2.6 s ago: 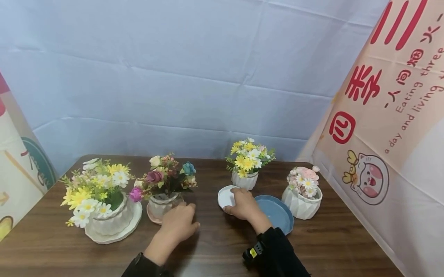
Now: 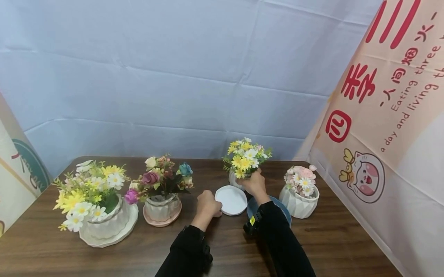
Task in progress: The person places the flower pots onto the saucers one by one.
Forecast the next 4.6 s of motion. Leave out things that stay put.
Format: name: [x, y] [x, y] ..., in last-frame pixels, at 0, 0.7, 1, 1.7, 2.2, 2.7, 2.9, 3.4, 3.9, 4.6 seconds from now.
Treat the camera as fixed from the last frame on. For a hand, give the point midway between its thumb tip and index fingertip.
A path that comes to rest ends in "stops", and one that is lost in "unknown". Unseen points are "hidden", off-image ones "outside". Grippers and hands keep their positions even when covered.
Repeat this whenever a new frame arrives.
small white saucer: [231, 200] [231, 196] [231, 196] [214, 192] [207, 193] [208, 194] [208, 197] stops
left hand: [222, 204] [222, 199] [221, 199] [205, 198] [200, 198] stops
right hand: [253, 173] [253, 174] [252, 174] [252, 174] [252, 174] [253, 172] [252, 172] [251, 169] [250, 164] [241, 170]

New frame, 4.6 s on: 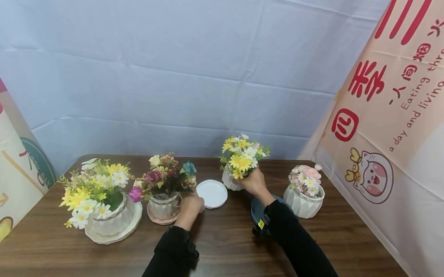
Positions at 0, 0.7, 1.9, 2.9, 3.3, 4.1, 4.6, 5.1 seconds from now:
small white pot of yellow and white flowers: [241, 163] [225, 168] [213, 176] stops
right hand: [245, 169] [231, 173] [221, 180] [221, 183] [233, 191] [242, 200] [252, 203] [272, 205]

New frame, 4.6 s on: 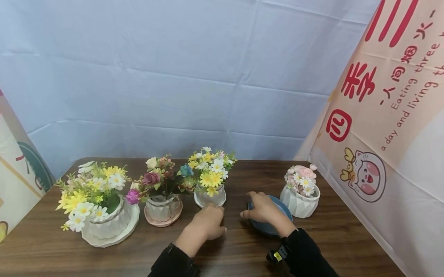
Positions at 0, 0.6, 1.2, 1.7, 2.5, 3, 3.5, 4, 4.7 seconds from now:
blue saucer: [270, 215] [270, 215] [270, 215] [270, 215] [270, 215] [270, 215] [270, 216] [266, 212] [253, 196]
left hand: [229, 220] [244, 218] [248, 220] [252, 218] [251, 221] [256, 216] [255, 214] [252, 211] [241, 199]
right hand: [249, 203] [268, 205] [283, 212] [294, 218] [317, 203] [312, 193] stops

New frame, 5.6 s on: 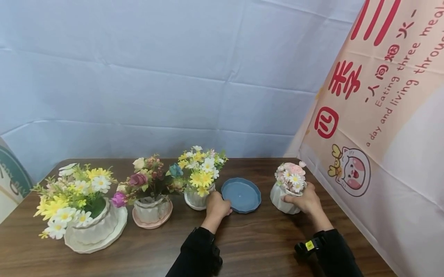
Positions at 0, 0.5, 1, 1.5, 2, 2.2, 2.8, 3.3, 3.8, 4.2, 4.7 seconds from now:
white faceted pot of pale pink flowers: [289, 189] [289, 189] [289, 189] [289, 189] [289, 185] [289, 185] [279, 183] [265, 183] [251, 182] [246, 182] [244, 184]
right hand: [300, 190] [300, 189] [300, 189] [300, 189] [301, 185] [301, 185] [290, 183] unknown

